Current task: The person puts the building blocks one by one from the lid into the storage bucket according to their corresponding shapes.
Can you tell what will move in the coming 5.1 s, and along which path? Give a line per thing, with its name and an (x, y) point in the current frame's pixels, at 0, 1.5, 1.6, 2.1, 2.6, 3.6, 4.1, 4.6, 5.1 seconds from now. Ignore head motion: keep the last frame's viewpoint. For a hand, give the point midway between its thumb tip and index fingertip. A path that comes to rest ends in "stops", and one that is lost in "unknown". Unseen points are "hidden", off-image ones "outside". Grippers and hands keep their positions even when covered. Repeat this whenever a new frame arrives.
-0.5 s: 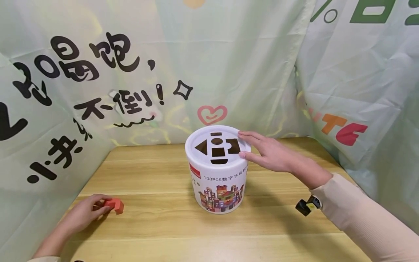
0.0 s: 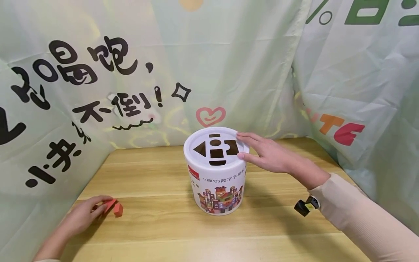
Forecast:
red triangular block: (111, 205) (124, 175) (128, 170) (152, 159) (173, 141) (200, 145) hidden hidden hidden
left hand: (112, 204) (129, 170) (134, 167) (159, 158) (182, 144) (210, 150) (211, 150) (192, 151) (156, 163)

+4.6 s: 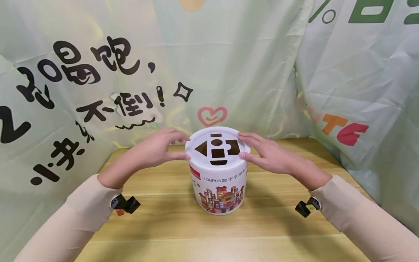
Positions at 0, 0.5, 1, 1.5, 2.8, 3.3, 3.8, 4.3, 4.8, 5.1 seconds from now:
small red rectangular block: (120, 212) (120, 212) (120, 212) (120, 212) (126, 204) (136, 178) (158, 151) (183, 134) (204, 124) (212, 126)
left hand: (193, 150) (157, 163) (136, 179) (126, 197) (130, 204) (139, 180) (160, 153) (185, 134) (208, 123) (217, 126)

